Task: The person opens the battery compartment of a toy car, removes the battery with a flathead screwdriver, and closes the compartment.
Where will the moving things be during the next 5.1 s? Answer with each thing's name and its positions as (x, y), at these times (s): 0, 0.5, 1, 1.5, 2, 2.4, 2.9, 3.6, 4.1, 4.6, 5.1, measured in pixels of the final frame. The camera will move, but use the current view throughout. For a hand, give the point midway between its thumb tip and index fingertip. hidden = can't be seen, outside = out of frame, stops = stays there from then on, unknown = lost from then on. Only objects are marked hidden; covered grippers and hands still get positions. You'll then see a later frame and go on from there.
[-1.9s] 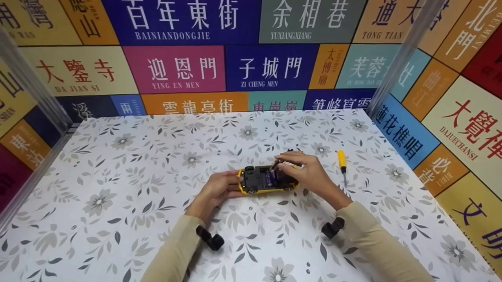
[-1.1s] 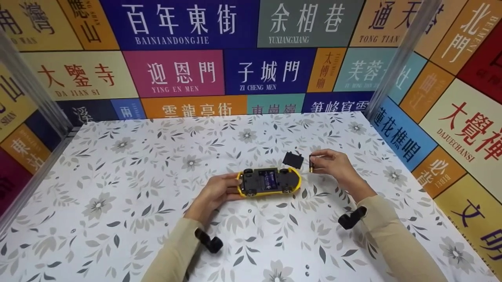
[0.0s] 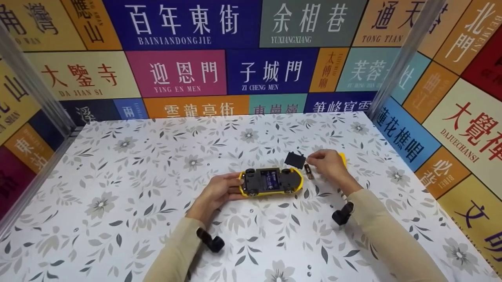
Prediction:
purple battery: (269, 181) (269, 181) (269, 181) (269, 178) (270, 179) (271, 179) (278, 173) (298, 172) (310, 167) (318, 166) (318, 168)
right hand: (312, 155) (286, 163) (272, 177) (271, 175) (268, 183) (273, 184) (282, 170) (301, 161) (315, 156) (321, 156) (319, 159)

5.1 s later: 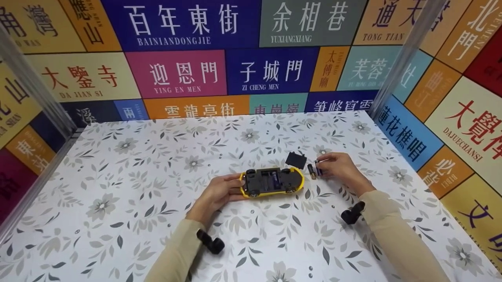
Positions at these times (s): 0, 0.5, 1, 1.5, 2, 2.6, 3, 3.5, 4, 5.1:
purple battery: (319, 168) (319, 172) (324, 172) (329, 171) stops
purple battery: (276, 181) (276, 181) (276, 181) (276, 181) (276, 181) (276, 180) (278, 176) (281, 175) (279, 178) (313, 160)
right hand: (321, 159) (320, 162) (311, 161) (287, 173) (279, 177) (280, 174) (281, 177) (281, 183) (281, 176) (315, 150)

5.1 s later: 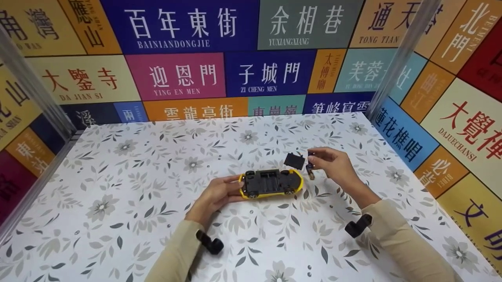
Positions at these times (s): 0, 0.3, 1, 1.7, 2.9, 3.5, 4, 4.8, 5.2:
yellow toy car: (271, 184) (271, 184) (271, 183) (263, 168) (253, 165) (248, 166) stops
purple battery: (311, 161) (315, 164) (318, 171) hidden (322, 172) stops
left hand: (249, 177) (249, 177) (249, 177) (242, 169) (250, 171) (245, 173) stops
right hand: (313, 150) (317, 153) (319, 162) (311, 151) (273, 152) (270, 149) (295, 147) (301, 152) (298, 144)

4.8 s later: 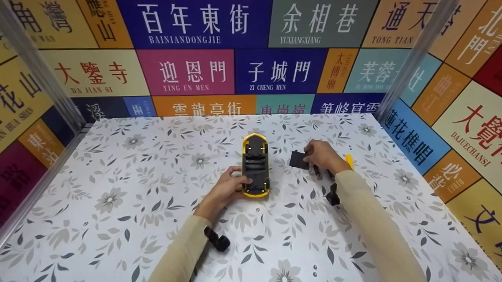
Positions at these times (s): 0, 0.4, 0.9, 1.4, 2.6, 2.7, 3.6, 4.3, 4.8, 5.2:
yellow toy car: (256, 166) (255, 165) (255, 166) (256, 166) (256, 166) (255, 166) (256, 166) (255, 166) (251, 162) (250, 158)
black battery cover: (299, 160) (297, 155) (287, 148) (271, 152) (257, 163) (256, 164) (255, 166) (254, 165) (251, 162) (250, 158)
left hand: (253, 172) (253, 172) (253, 172) (253, 172) (253, 172) (253, 172) (254, 172) (253, 167) (249, 163) (244, 156)
right hand: (309, 152) (306, 144) (297, 136) (281, 138) (267, 150) (266, 151) (271, 148) (270, 150) stops

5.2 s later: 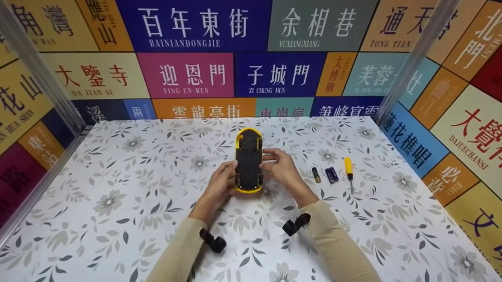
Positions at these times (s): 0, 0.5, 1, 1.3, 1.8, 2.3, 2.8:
yellow toy car: (249, 161) (249, 161) (250, 163) (248, 163) (241, 164) (243, 161) (242, 169)
right hand: (265, 154) (266, 155) (258, 156) (256, 156) (251, 159) (258, 155) (256, 161)

